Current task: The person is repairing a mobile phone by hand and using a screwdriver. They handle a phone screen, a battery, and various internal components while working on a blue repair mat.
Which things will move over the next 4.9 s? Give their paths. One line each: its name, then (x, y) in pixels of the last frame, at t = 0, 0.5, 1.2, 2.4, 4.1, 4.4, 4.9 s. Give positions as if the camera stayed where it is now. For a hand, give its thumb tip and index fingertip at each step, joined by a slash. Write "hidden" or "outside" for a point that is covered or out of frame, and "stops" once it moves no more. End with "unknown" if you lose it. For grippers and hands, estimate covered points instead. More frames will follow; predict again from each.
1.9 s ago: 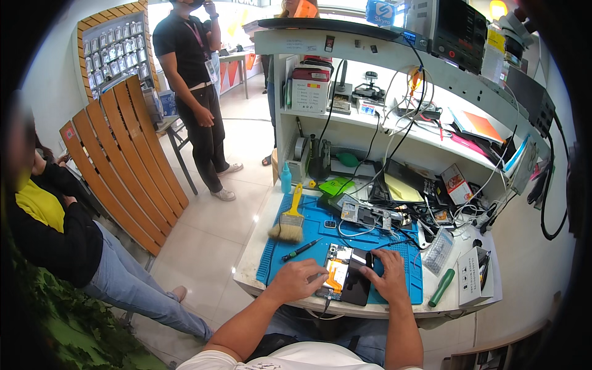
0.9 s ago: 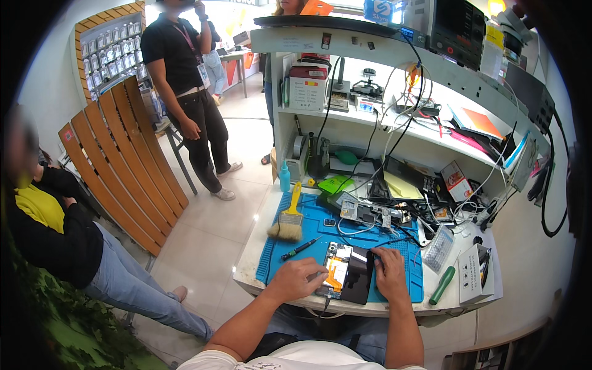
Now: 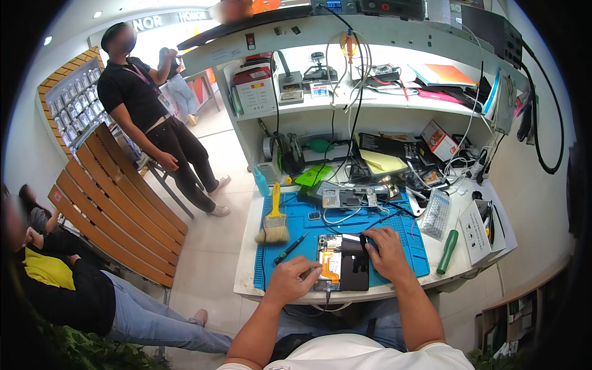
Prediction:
right hand: (368, 247)/(365, 234) (350, 269)/(365, 233) (377, 243)/(368, 229) (365, 248)/(366, 231) stops

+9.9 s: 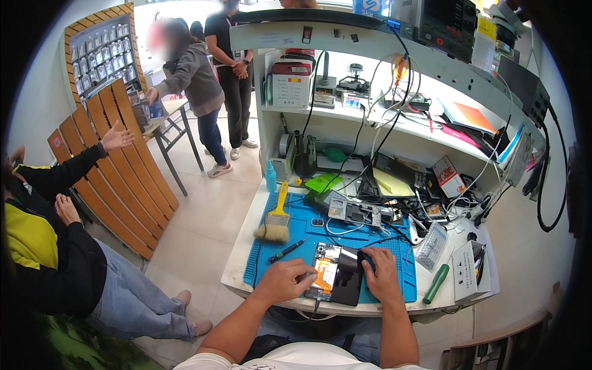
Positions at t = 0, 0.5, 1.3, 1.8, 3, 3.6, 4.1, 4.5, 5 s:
right hand: (363, 264)/(364, 251) (359, 267)/(364, 251) (346, 282)/(364, 250) (366, 264)/(363, 250) unknown

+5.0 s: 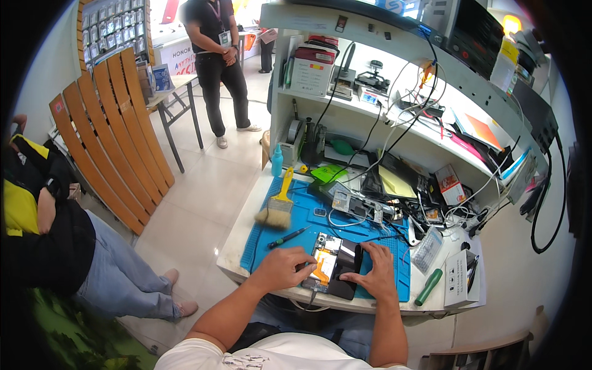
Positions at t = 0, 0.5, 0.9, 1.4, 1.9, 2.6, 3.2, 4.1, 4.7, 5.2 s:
left hand: (314, 268)/(313, 264) (316, 268)/(316, 265) (317, 268)/(316, 265) (317, 269)/(315, 266) (313, 268)/(313, 263) (309, 266)/(310, 261) (304, 260)/(306, 254) (304, 185)/(299, 178) (310, 185)/(298, 179) (309, 184)/(295, 176)
right hand: (343, 275)/(363, 246) (365, 257)/(366, 246) (363, 258)/(366, 244) (364, 257)/(366, 244) (362, 260)/(370, 244) (417, 282)/(422, 275) (379, 284)/(379, 279) (355, 225)/(361, 215) (352, 217)/(353, 216) (348, 219)/(352, 214)

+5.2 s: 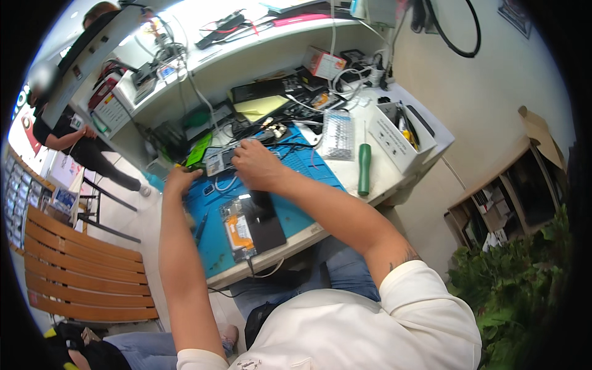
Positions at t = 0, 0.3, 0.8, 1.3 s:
left hand: (201, 171)/(190, 174) (193, 178)/(180, 170) (216, 244)/(207, 216) (213, 260)/(207, 238)
right hand: (241, 173)/(241, 166) (256, 182)/(254, 167) (439, 131)/(446, 124) (425, 131)/(429, 125)

